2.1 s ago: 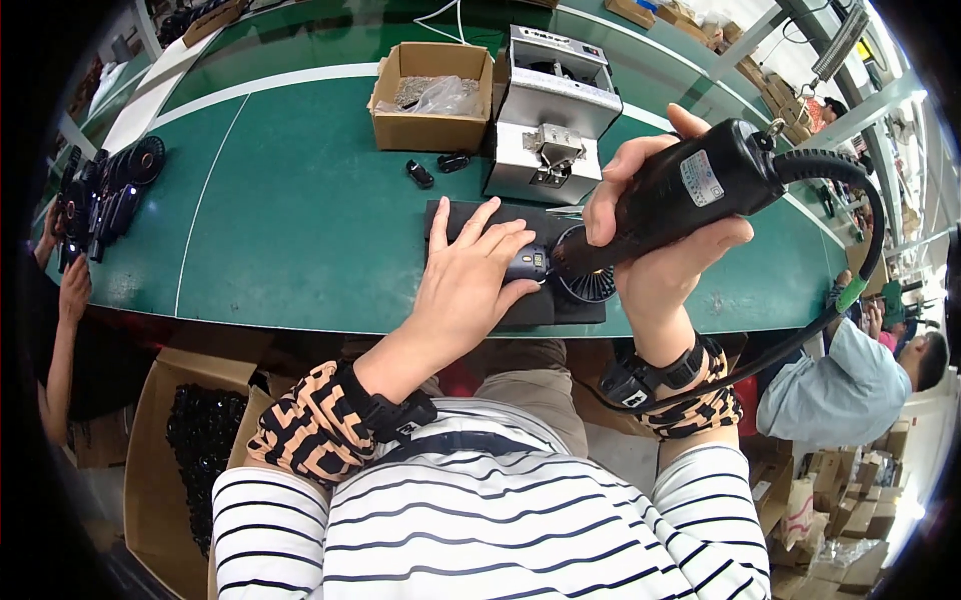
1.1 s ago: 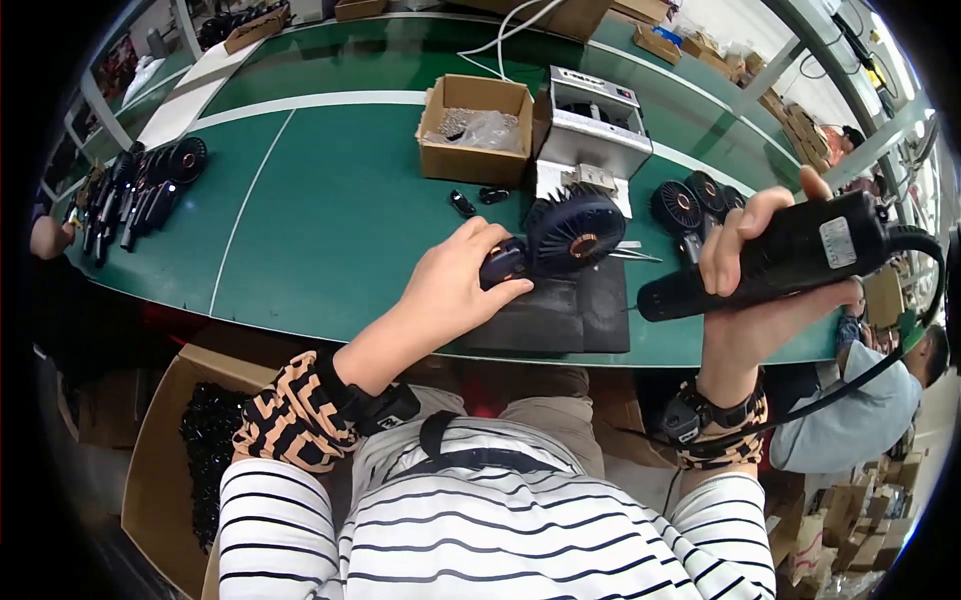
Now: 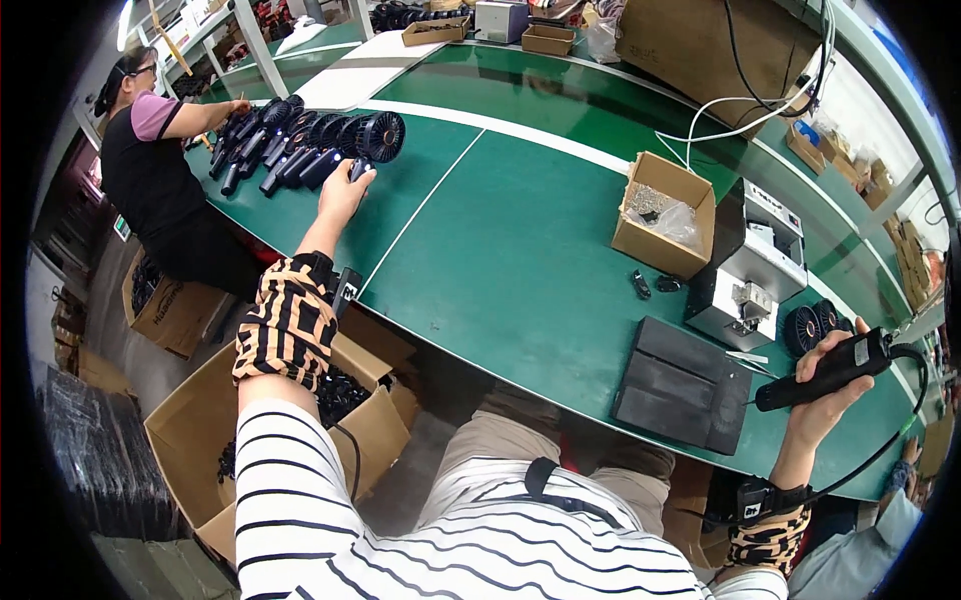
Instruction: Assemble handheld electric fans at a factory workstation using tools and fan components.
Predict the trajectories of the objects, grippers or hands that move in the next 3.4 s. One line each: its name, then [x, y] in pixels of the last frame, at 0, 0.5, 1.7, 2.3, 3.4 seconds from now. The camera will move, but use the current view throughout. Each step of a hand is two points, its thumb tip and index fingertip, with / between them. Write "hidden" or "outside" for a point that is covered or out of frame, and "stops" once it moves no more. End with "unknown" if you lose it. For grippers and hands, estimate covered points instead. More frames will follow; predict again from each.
black corded electric screwdriver: [826, 371] [862, 366] [881, 345] [827, 269] [828, 358]
navy handheld fan: [368, 150] [391, 168] stops
navy handheld fan: [803, 339] [803, 339] [735, 391] [719, 402] [714, 406]
left hand: [373, 176]/[361, 170] [547, 211]/[561, 189] [674, 409]/[687, 402] [678, 413]/[702, 376] [700, 403]/[699, 387]
right hand: [872, 383]/[856, 317] [906, 375]/[887, 307] [921, 348]/[903, 282] [871, 271]/[836, 222] [879, 399]/[835, 277]

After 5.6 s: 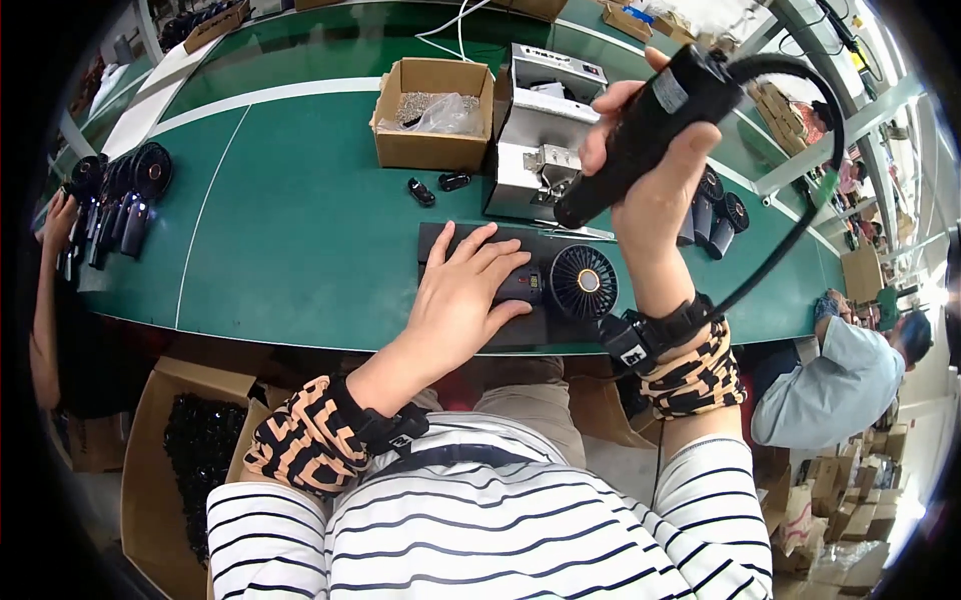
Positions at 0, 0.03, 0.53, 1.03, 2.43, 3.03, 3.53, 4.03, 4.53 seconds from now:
black corded electric screwdriver: [646, 138] [655, 151] [665, 227] [666, 283] [732, 222] [773, 245] [781, 257] [707, 129] [625, 93]
navy handheld fan: [547, 283] [547, 283] [546, 286] [547, 287] [153, 191] [162, 196] stops
navy handheld fan: [686, 187] [686, 187] [686, 187] [686, 187] [686, 187] [686, 187] [678, 211] [556, 278] [548, 282]
left hand: [520, 306]/[521, 257] [522, 305]/[522, 258] [524, 306]/[525, 257] [523, 311]/[532, 256] [168, 200]/[150, 179] [678, 266]/[693, 243] [657, 231]/[668, 226] [501, 309]/[513, 272] [519, 304]/[524, 255]
right hand: [732, 141]/[648, 52] [743, 161]/[654, 60] [753, 275]/[655, 131] [748, 352]/[671, 180] [806, 229]/[745, 149] [822, 244]/[781, 186] [829, 253]/[799, 203] [783, 114]/[704, 47] [693, 74]/[629, 25]

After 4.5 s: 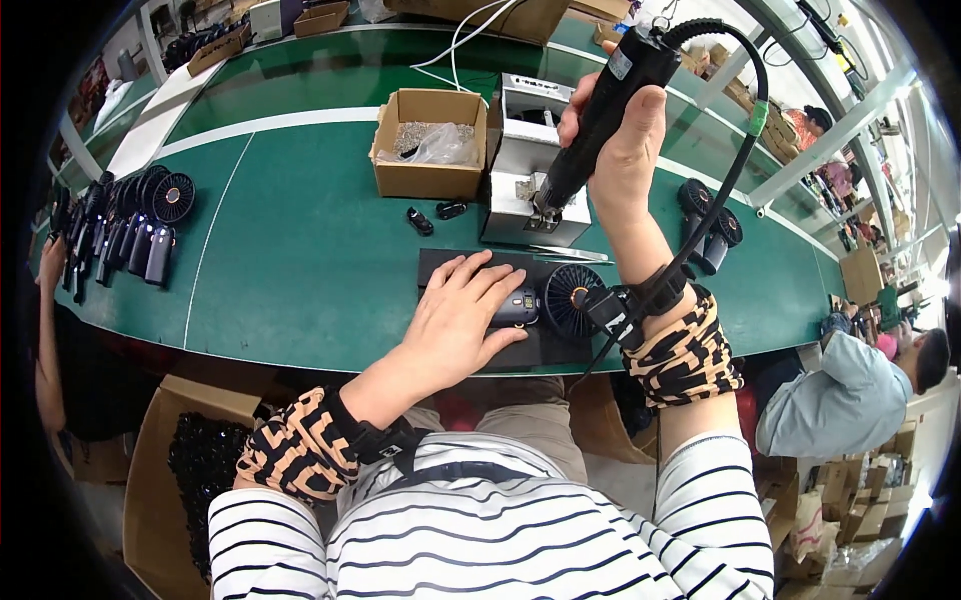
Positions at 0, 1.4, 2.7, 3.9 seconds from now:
black corded electric screwdriver: [604, 120] [644, 133] [647, 251] [648, 266]
right hand: [665, 97]/[607, 52] [722, 141]/[646, 59] [745, 294]/[644, 152] [733, 310]/[638, 176]

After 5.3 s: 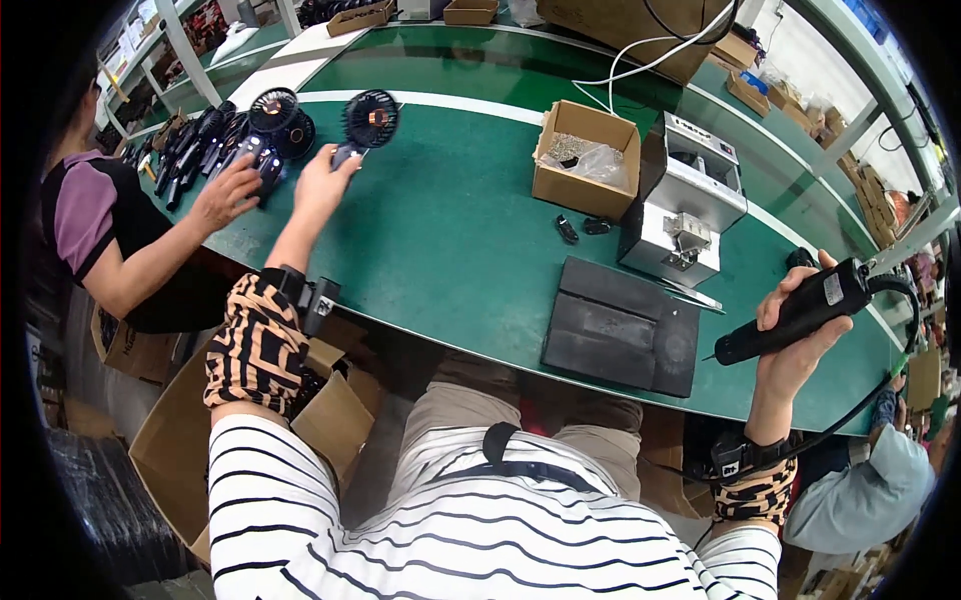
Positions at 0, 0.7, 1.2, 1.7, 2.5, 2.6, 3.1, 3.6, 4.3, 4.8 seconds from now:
black corded electric screwdriver: [796, 312] [848, 322] [835, 351] [839, 323] [752, 187] [759, 190] [757, 200] [754, 262] [764, 261] [769, 272]
navy handheld fan: [359, 138] [308, 161] stops
navy handheld fan: [799, 286] [799, 286] [782, 279] [696, 325] [656, 333] stops
left hand: [367, 160]/[353, 154] [745, 358]/[761, 341] [764, 333]/[772, 314] [636, 347]/[659, 339] [627, 350]/[637, 304] [627, 349]/[637, 304] [629, 348]/[638, 307] [629, 346]/[638, 308] [636, 347]/[640, 307] [647, 339]/[641, 326]
right hand: [852, 327]/[819, 251] [885, 332]/[868, 271] [863, 368]/[851, 310] [877, 321]/[855, 265] [808, 184]/[766, 121] [811, 186]/[766, 121] [814, 201]/[763, 133] [814, 287]/[761, 187] [825, 291]/[764, 184] [837, 311]/[764, 187]

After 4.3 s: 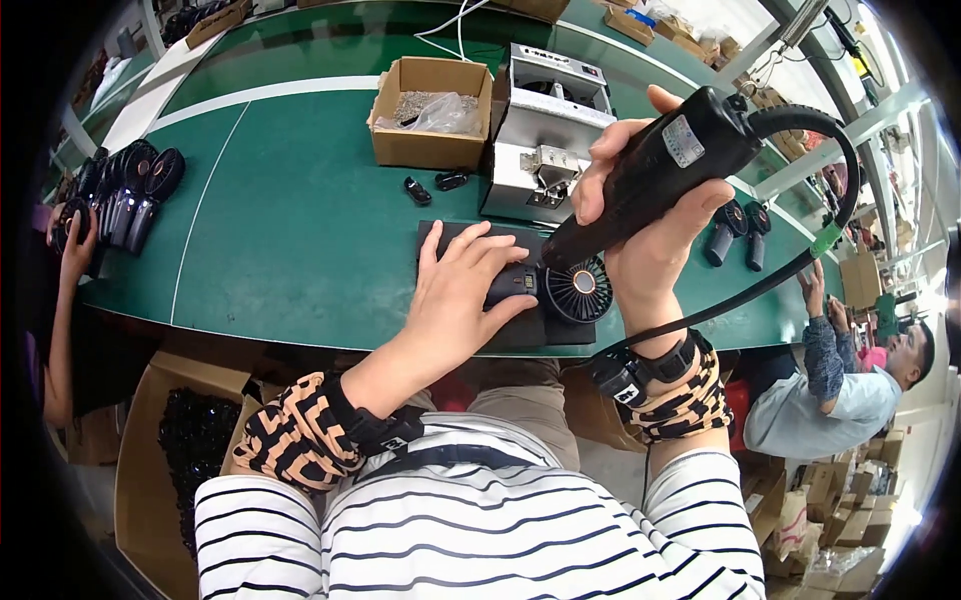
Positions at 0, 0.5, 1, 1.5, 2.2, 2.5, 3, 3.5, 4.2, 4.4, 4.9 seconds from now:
black corded electric screwdriver: [653, 177] [661, 189] [668, 193] [674, 197] [666, 198] [670, 184] [648, 190] [664, 117] [681, 209] [671, 225] [672, 278]
left hand: [524, 304]/[519, 258] [535, 292]/[524, 279] [532, 294]/[525, 282] [532, 295]/[526, 286] [530, 296]/[522, 285] [516, 304]/[512, 256] [520, 311]/[516, 263] [517, 307]/[516, 256] [524, 302]/[523, 254] [522, 302]/[521, 253] [525, 306]/[531, 251]
right hand: [747, 203]/[642, 88] [771, 229]/[640, 88] unknown

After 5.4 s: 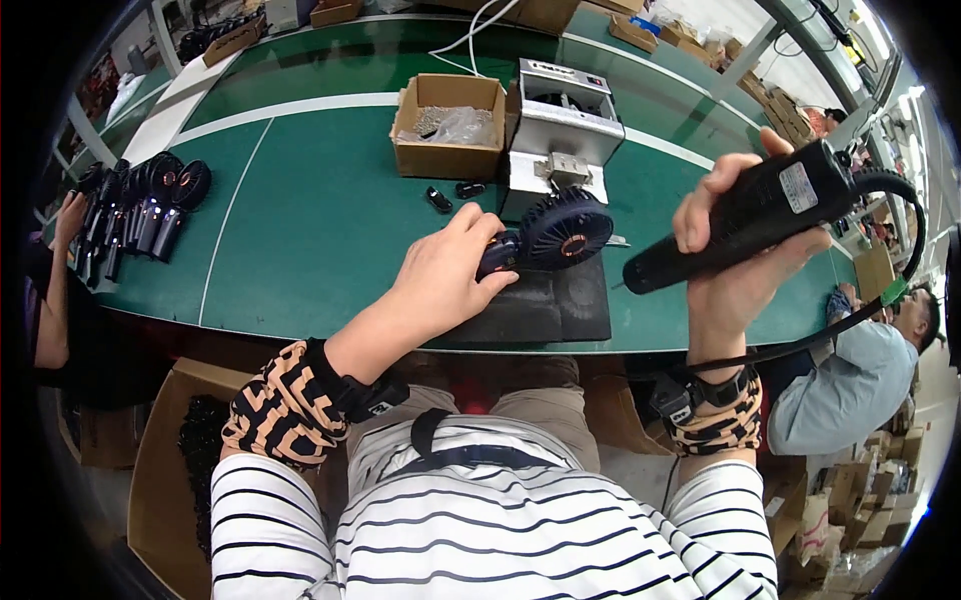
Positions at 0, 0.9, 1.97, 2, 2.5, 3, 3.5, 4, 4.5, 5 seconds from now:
black corded electric screwdriver: [739, 219] [727, 223] [761, 259] [762, 260] [746, 235] [603, 105] [634, 150] [627, 190] [616, 195] [618, 122]
navy handheld fan: [526, 244] [199, 186] [201, 195] stops
navy handheld fan: hidden hidden [705, 219] [702, 221] [604, 271] [543, 279] stops
left hand: [509, 283]/[503, 239] [210, 202]/[191, 187] [683, 259]/[692, 243] [681, 256]/[690, 243] [506, 312]/[547, 279] [517, 304]/[521, 255] [526, 307]/[525, 260] stops
right hand: [838, 249]/[748, 123] [793, 227]/[744, 160] [792, 271]/[770, 215] [793, 272]/[772, 216] [796, 235]/[744, 171] [655, 89]/[606, 34] [691, 151]/[625, 68] [695, 204]/[621, 114] [692, 205]/[610, 120] [677, 112]/[603, 74]

